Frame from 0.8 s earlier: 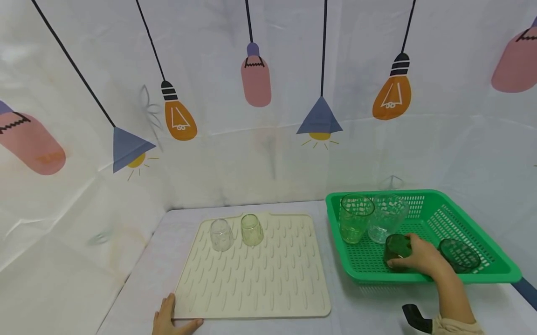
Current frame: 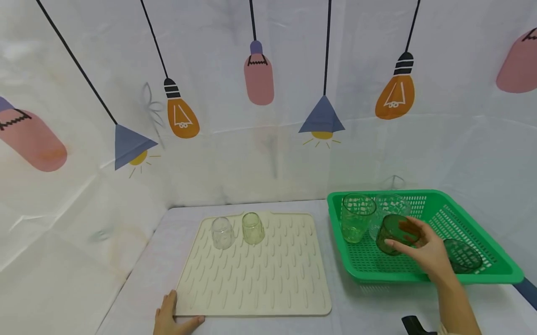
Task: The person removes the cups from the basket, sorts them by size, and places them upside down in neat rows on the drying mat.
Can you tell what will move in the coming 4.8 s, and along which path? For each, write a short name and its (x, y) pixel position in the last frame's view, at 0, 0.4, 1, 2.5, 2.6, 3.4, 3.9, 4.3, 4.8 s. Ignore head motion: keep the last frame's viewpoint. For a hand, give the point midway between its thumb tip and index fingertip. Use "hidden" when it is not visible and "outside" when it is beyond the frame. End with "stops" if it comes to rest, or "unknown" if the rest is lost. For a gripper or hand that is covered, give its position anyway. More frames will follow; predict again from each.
small amber glass: (397, 234) (390, 240) (373, 247) (318, 260) (316, 260) (305, 267) (303, 267) (305, 264) (307, 265)
left hand: (186, 311) (186, 303) (221, 286) (290, 262) (293, 262) (311, 267) (305, 266) (295, 260) (296, 261)
right hand: (403, 230) (393, 235) (375, 245) (318, 261) (315, 261) (302, 271) (302, 271) (312, 265) (312, 265)

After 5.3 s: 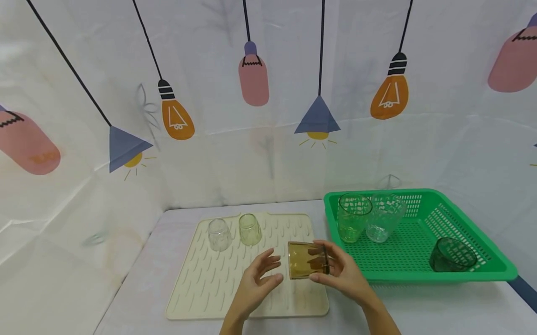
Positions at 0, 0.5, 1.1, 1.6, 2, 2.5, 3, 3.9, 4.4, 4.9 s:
small amber glass: (308, 261) (308, 260) (306, 255) (300, 242) (293, 238) (283, 232) (279, 229) stops
left hand: (278, 265) (235, 285) (190, 312) (187, 315) stops
right hand: (314, 261) (314, 261) (312, 255) (304, 241) (297, 236) (285, 232) (279, 226) (280, 225) (283, 228) (293, 232)

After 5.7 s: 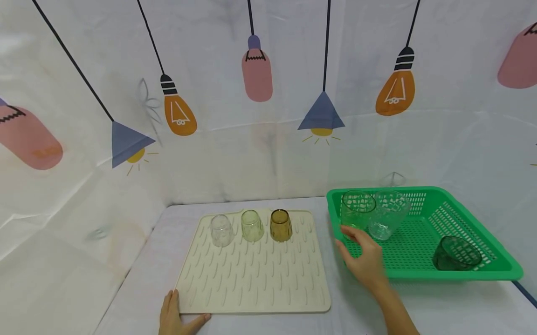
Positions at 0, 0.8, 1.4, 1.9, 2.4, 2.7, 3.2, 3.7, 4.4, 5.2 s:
small smoky grey glass: (457, 253) (457, 253) (457, 253) (457, 253) (452, 253) (447, 254) (439, 252) (438, 249) (440, 240) (415, 240)
right hand: (343, 238) (400, 250) (439, 249) (458, 247) (457, 247) (451, 254) (445, 253) (448, 247) (451, 235) (424, 235)

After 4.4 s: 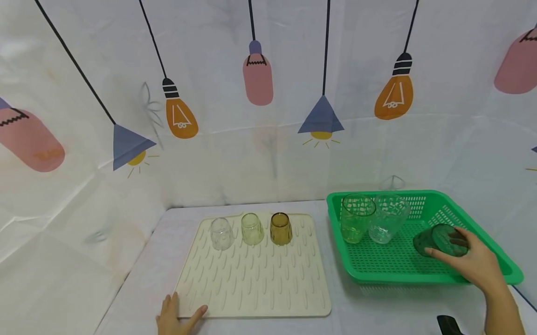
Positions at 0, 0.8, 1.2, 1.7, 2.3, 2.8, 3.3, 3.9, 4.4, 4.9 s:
small smoky grey glass: (440, 242) (415, 242) (393, 242) (364, 248) (331, 256) (314, 258) (308, 259) (306, 261) (305, 263) (310, 260)
left hand: (187, 307) (219, 283) (244, 270) (277, 259) (300, 256) (310, 257) (313, 257) (314, 259) (312, 259) (301, 253)
right hand: (451, 238) (424, 237) (400, 240) (367, 247) (332, 255) (315, 259) (309, 260) (304, 262) (302, 263) (315, 263)

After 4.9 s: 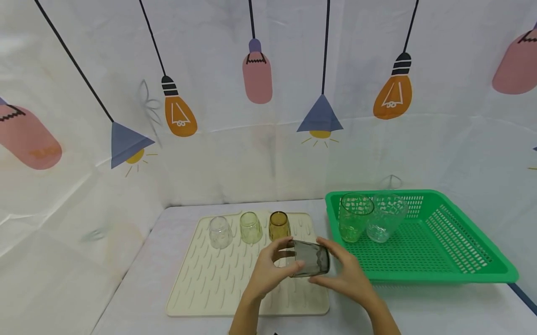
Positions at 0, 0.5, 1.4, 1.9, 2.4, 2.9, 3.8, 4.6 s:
small smoky grey glass: (309, 259) (310, 258) (316, 251) (320, 242) (320, 228) (316, 208) (304, 215) (301, 224)
left hand: (300, 252) (296, 253) (269, 272) (220, 291) (188, 313) (183, 313) stops
right hand: (314, 262) (317, 261) (324, 254) (327, 244) (328, 228) (322, 207) (307, 212) (301, 222)

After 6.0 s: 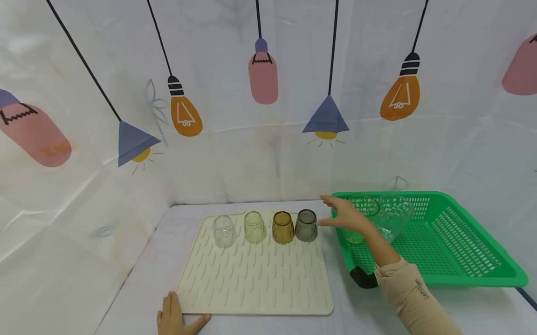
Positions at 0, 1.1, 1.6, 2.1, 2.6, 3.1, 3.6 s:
right hand: (321, 211) (398, 205) (414, 206) unknown

